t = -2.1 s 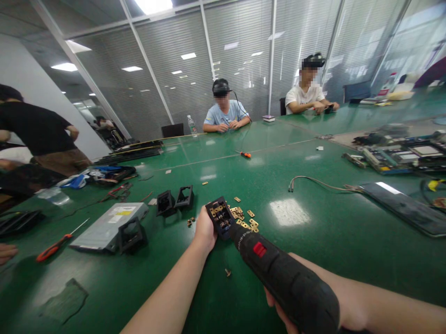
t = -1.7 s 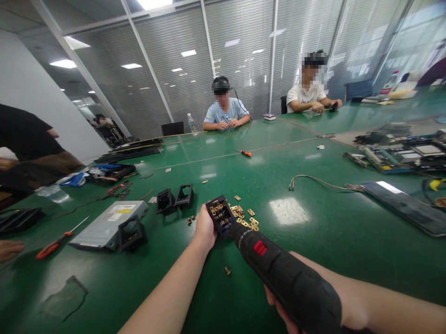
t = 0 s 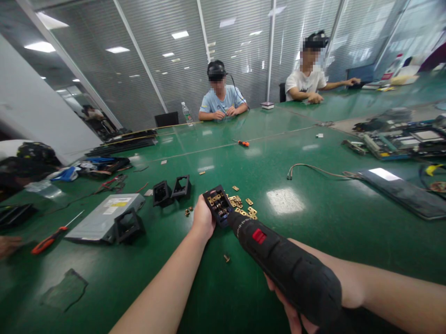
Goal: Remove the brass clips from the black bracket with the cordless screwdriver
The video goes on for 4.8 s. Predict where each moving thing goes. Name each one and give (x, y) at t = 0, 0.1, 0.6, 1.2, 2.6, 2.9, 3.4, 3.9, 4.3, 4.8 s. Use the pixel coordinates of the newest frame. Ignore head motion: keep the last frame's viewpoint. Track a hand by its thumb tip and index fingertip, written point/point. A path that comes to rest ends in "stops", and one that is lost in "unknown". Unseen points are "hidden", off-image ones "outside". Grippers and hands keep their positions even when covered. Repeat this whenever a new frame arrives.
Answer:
black cordless screwdriver: (286, 264) (287, 265) (286, 264) (286, 264) (276, 261) (274, 255) (285, 231) (287, 233) (290, 239) (293, 239)
right hand: outside/(273, 289) outside/(271, 288) outside/(273, 290) outside/(274, 291) outside/(253, 272) (293, 319)/(257, 259) (285, 265)/(268, 243) (294, 276)/(259, 221) (289, 277)/(259, 219) (290, 275)/(260, 224)

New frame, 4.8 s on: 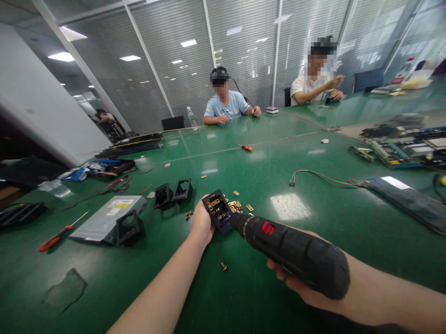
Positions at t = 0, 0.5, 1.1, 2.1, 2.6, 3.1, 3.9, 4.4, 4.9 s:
black cordless screwdriver: (291, 250) (288, 251) (287, 253) (287, 259) (286, 259) (288, 257) (289, 256) (288, 256) (287, 259)
right hand: (288, 289)/(257, 233) (289, 290)/(260, 242) (287, 293)/(265, 253) (287, 314)/(289, 286) (287, 313)/(287, 285) (286, 306)/(282, 278) (290, 310)/(286, 279) (288, 308)/(287, 282) (287, 311)/(292, 288)

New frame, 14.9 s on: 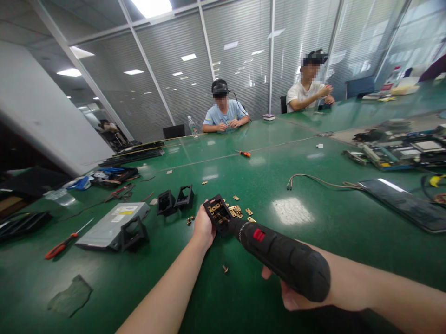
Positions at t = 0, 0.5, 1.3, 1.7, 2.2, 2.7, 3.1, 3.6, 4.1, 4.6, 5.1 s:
left hand: (210, 201)/(220, 201) (210, 201)/(220, 201) (211, 202)/(221, 201) (210, 201)/(221, 201) (211, 202)/(220, 201) (211, 202)/(220, 201) (210, 202)/(221, 201) (210, 201)/(220, 201) (200, 198)/(214, 200) stops
right hand: (288, 322)/(273, 280) outside/(288, 291) (293, 330)/(300, 293) (294, 328)/(298, 292) (292, 321)/(292, 289) (292, 320)/(297, 292) (292, 333)/(296, 291) outside/(294, 292) (295, 331)/(293, 291) (291, 325)/(296, 293) (288, 323)/(296, 292)

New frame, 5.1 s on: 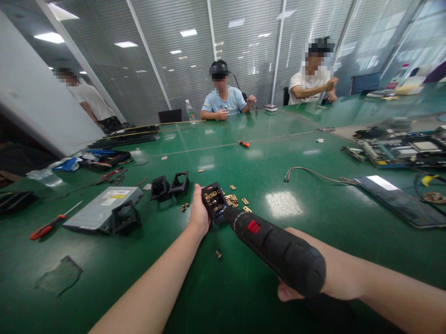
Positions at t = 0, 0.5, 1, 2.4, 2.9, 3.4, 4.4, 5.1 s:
black cordless screwdriver: (275, 249) (274, 249) (272, 251) hidden hidden hidden (267, 241) (268, 244)
left hand: (197, 184)/(213, 188) (196, 185)/(212, 188) (202, 184)/(212, 189) (207, 188)/(212, 191) (208, 189)/(212, 192) (208, 186)/(213, 189) stops
right hand: (280, 307)/(289, 279) (282, 307)/(290, 280) (284, 311)/(279, 279) unknown

